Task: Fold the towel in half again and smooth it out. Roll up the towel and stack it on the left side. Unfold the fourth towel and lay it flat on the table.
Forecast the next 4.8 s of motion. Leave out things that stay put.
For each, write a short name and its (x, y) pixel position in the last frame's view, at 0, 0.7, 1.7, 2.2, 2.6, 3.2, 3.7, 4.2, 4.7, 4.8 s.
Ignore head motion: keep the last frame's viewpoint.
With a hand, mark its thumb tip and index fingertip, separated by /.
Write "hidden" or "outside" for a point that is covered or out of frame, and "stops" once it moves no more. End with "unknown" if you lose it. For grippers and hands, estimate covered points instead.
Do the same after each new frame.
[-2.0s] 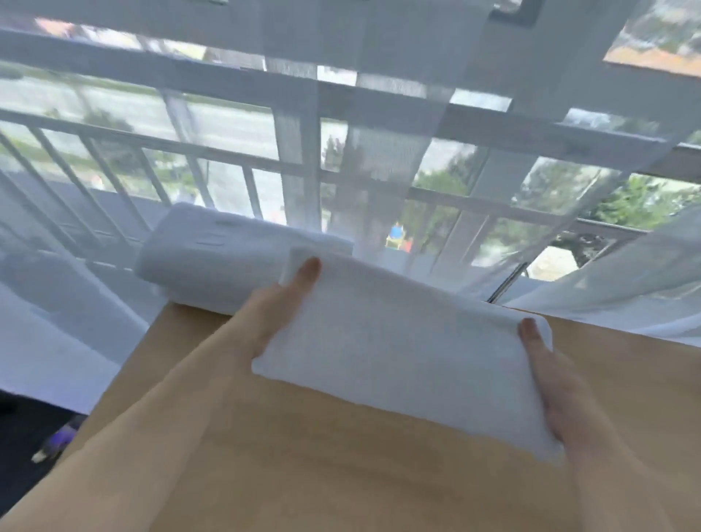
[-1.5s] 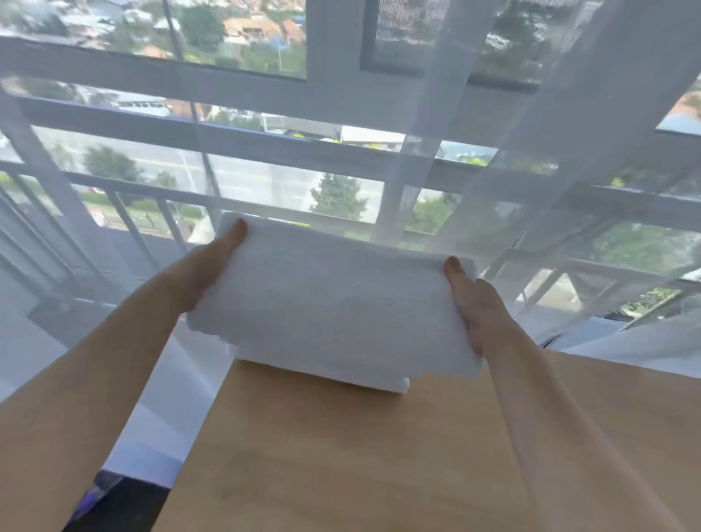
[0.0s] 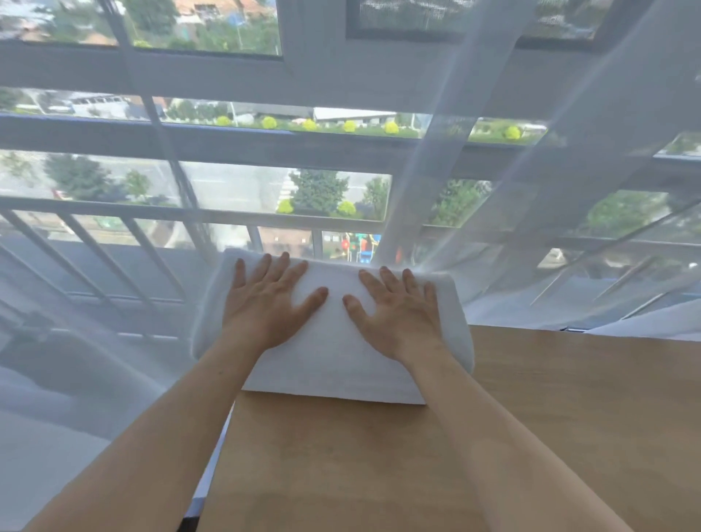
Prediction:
thick folded white towel: (333, 313) (346, 326) (493, 346) stops
left hand: (324, 290)/(305, 258) (345, 309)/(324, 275) outside outside outside outside outside outside outside outside
right hand: (349, 299)/(364, 270) (411, 315)/(432, 281) outside outside outside outside outside outside outside (678, 489)/(663, 481)

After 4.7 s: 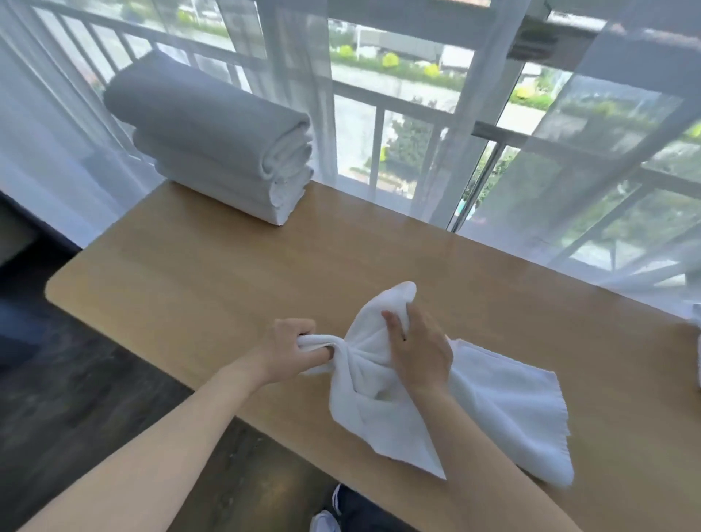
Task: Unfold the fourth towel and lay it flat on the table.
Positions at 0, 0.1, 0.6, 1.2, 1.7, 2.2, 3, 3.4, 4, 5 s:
white hand towel: (422, 389) (421, 368) (397, 330) (369, 324) (389, 341) (401, 339) (391, 338) (406, 343) (441, 354) (466, 355)
left hand: (330, 352)/(299, 351) (320, 336)/(294, 337) (304, 288)/(301, 288) (353, 237)/(360, 264) (330, 241)/(323, 228) (327, 242)/(325, 222) (379, 326)/(399, 310) (485, 354)/(501, 341) (569, 379)/(588, 356) (595, 419)/(614, 398)
right hand: (393, 309)/(403, 323) (379, 299)/(388, 306) (363, 262)/(381, 258) (352, 275)/(382, 268) (406, 313)/(433, 307) (330, 314)/(359, 294) (414, 351)/(442, 345) (460, 396)/(487, 387) (484, 427)/(515, 414) (606, 483)/(636, 494)

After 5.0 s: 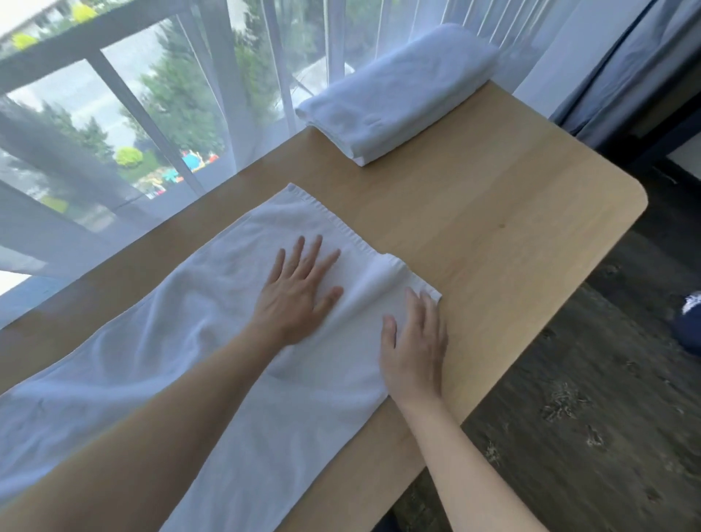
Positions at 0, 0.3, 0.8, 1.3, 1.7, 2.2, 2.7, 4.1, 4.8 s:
white hand towel: (219, 378) (232, 360) (272, 327) (283, 327) (278, 344) (258, 369) (246, 371) (242, 408) (188, 443)
left hand: (339, 285)/(334, 248) (362, 286)/(355, 250) (392, 267)/(393, 232) (393, 258)/(393, 224) (387, 265)/(381, 235) (312, 350)/(284, 313) (314, 354)/(276, 312) (93, 491)/(44, 465) (260, 330)/(236, 295)
right hand: (388, 316)/(406, 292) (411, 288)/(422, 293) (493, 296)/(485, 265) (437, 292)/(455, 256) (420, 295)/(448, 260) (327, 337)/(318, 297) (317, 224)/(310, 193) (234, 431)/(242, 372) (267, 303)/(270, 264)

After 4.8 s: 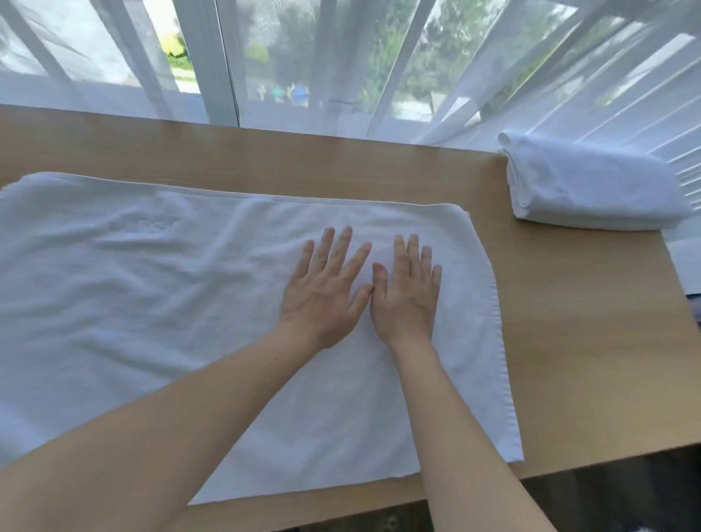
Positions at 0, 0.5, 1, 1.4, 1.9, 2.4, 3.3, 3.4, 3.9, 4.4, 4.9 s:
white hand towel: (241, 324) (262, 314) (273, 316) (278, 325) (264, 323) (285, 329) (268, 324) (272, 321) (275, 320) (271, 326) (255, 333)
left hand: (366, 282)/(363, 239) (367, 277)/(363, 233) (370, 273)/(366, 229) (389, 370)/(389, 319) (386, 362)/(386, 313) (204, 392)/(202, 341) (126, 223)/(116, 181) (142, 222)/(125, 179) (166, 227)/(159, 184) (107, 231)/(99, 184) (92, 411)/(96, 352)
right hand: (382, 265)/(402, 236) (408, 241)/(423, 210) (442, 296)/(474, 276) (452, 359)/(481, 333) (469, 385)/(502, 361) (282, 366)/(321, 325) (211, 387)/(243, 334) stops

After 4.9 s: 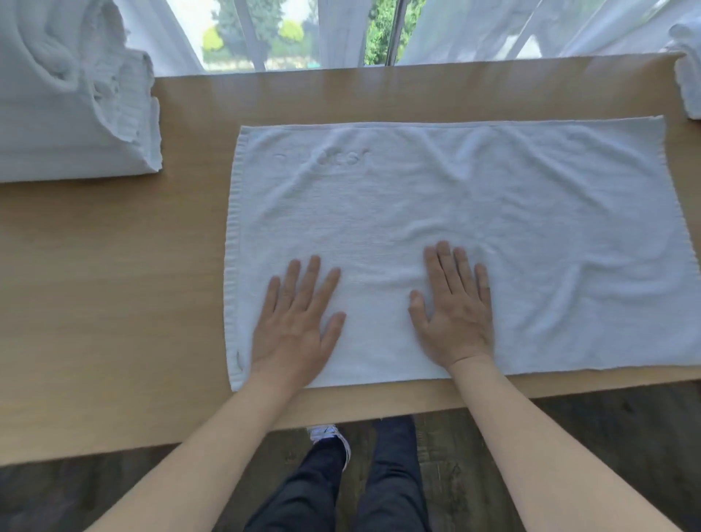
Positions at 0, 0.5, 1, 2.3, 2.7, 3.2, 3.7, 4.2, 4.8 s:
white hand towel: (460, 241) (447, 250) (479, 236) (517, 237) (401, 222) (332, 248) (302, 239) (299, 249) (292, 248)
left hand: (335, 311)/(327, 266) (442, 291)/(428, 244) (630, 225)/(631, 199) (561, 65)/(558, 76) (347, 37)/(358, 35) (238, 115)/(244, 119) (204, 88)/(215, 99) (188, 120)/(197, 135) (199, 214)/(191, 190)
right hand: (419, 292)/(435, 247) (501, 275)/(507, 248) (687, 288)/outside (581, 220)/(572, 250) (338, 254)/(344, 259) (212, 297)/(244, 299) (180, 314)/(217, 328) (166, 311)/(199, 331) (218, 292)/(209, 297)

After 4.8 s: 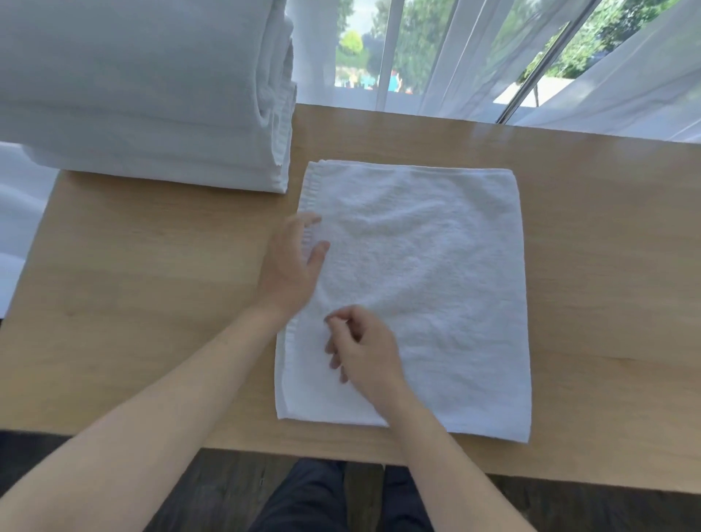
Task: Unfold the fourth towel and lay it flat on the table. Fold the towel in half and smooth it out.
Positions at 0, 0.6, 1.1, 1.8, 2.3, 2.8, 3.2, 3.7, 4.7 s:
white hand towel: (407, 291) (442, 298) (450, 306) (465, 278) (476, 274) (471, 274) (478, 276) (475, 276) (493, 283)
left hand: (324, 242)/(318, 217) (335, 290)/(347, 254) (450, 308)/(434, 256) (485, 278)/(475, 232) (481, 274)/(468, 231) (417, 191)/(404, 161) (413, 288)/(410, 247) (444, 332)/(442, 288) (406, 385)/(407, 330)
right hand: (333, 320)/(326, 324) (436, 328)/(439, 292) (492, 325)/(489, 293) (542, 203)/(557, 175) (523, 226)/(529, 196) (494, 277)/(512, 243) (502, 278)/(515, 245) (562, 327)/(578, 291) (476, 345)/(490, 299)

